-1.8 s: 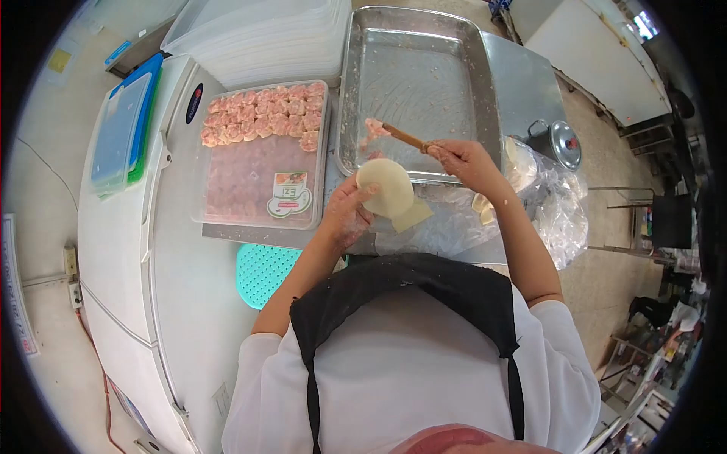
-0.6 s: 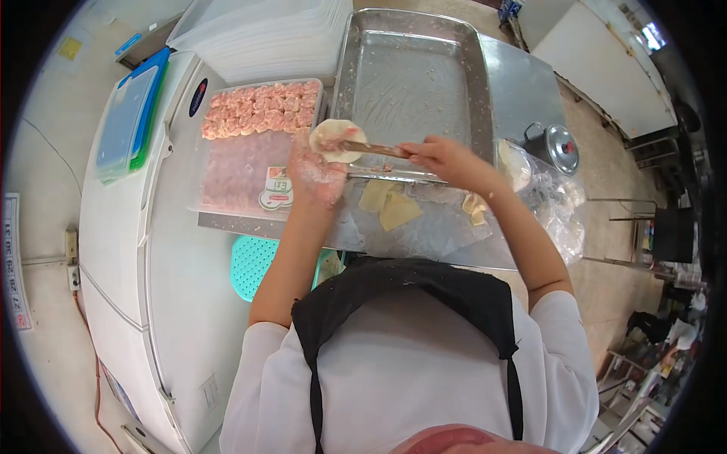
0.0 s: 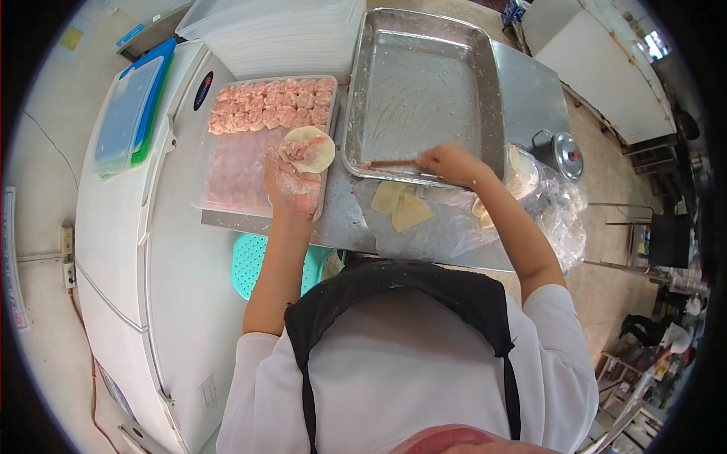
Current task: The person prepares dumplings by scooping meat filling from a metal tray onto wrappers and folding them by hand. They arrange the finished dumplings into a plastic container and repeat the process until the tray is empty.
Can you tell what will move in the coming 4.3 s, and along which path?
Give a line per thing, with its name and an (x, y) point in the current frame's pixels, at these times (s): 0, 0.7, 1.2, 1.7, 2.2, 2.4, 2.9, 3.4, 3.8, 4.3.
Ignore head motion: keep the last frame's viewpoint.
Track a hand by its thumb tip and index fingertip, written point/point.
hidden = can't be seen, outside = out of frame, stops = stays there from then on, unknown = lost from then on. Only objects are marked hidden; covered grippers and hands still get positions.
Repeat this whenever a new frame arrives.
large metal tray: (424, 96) (424, 96) (424, 96) (424, 96) (424, 96) (424, 96) (428, 99) (448, 90) (493, 61) (527, 64)
wooden spatula: (398, 163) (428, 150) (447, 183) (434, 218) (438, 218) (442, 218) (453, 220) stops
round dumpling wrapper: (308, 150) (314, 161) (399, 217) (420, 219) (411, 215) stops
left hand: (268, 148)/(294, 131) (287, 153)/(303, 145) (395, 204)/(403, 202) (416, 206)/(425, 198) (377, 198)/(370, 186) (355, 179)/(338, 161) (339, 165)/(345, 156) (348, 150)/(371, 118) (370, 181)/(339, 143) (409, 184)/(387, 157)
right hand: (419, 159)/(422, 160) (456, 152)/(464, 158) (478, 178)/(491, 184) (477, 228)/(474, 219) (487, 226)/(491, 221) (490, 231)/(494, 219) (471, 217)/(487, 190) (508, 166)/(525, 163) (583, 97)/(590, 97) (598, 107)/(604, 105)

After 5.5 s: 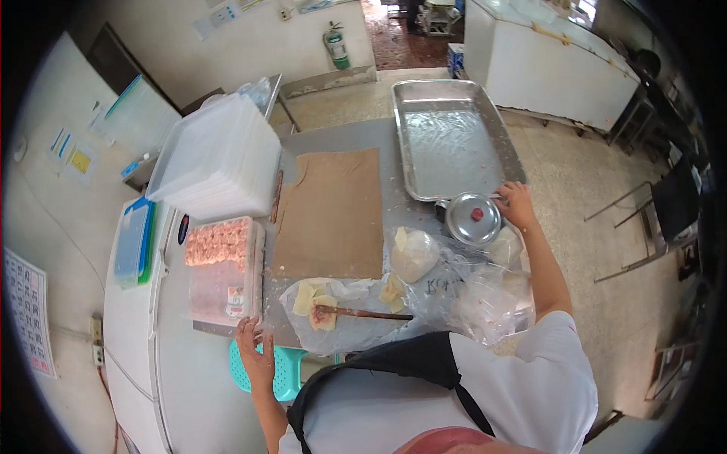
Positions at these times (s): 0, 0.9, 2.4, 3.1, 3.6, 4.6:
left hand: (268, 335)/(256, 319) outside/(237, 453) (424, 419)/(425, 410) (345, 365)/(343, 357) (307, 324)/(311, 310) (309, 323)/(305, 316)
right hand: (493, 202)/(497, 196) (296, 310)/(281, 299) (432, 426)/(437, 420) (345, 381)/(335, 361) (310, 339)/(306, 325) (303, 328)/(299, 327)

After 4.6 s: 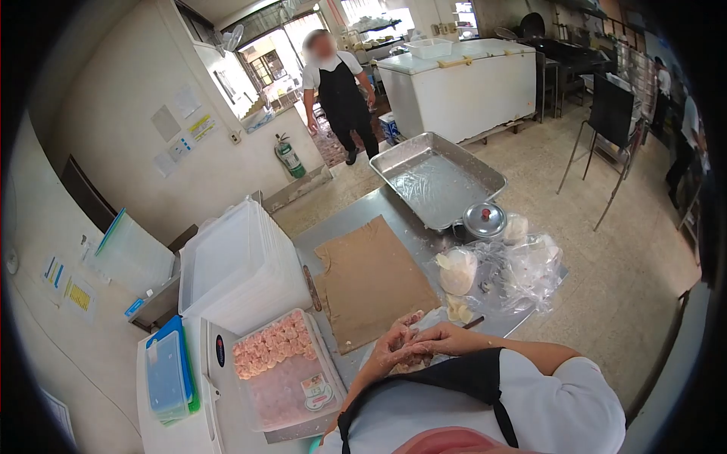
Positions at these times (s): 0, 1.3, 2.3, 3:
left hand: (416, 346)/(408, 346) (424, 358)/(409, 353) (498, 411)/(482, 409) (553, 432)/(542, 433)
right hand: (417, 349)/(408, 356) (426, 372)/(423, 365) (495, 415)/(494, 417) (555, 437)/(550, 437)

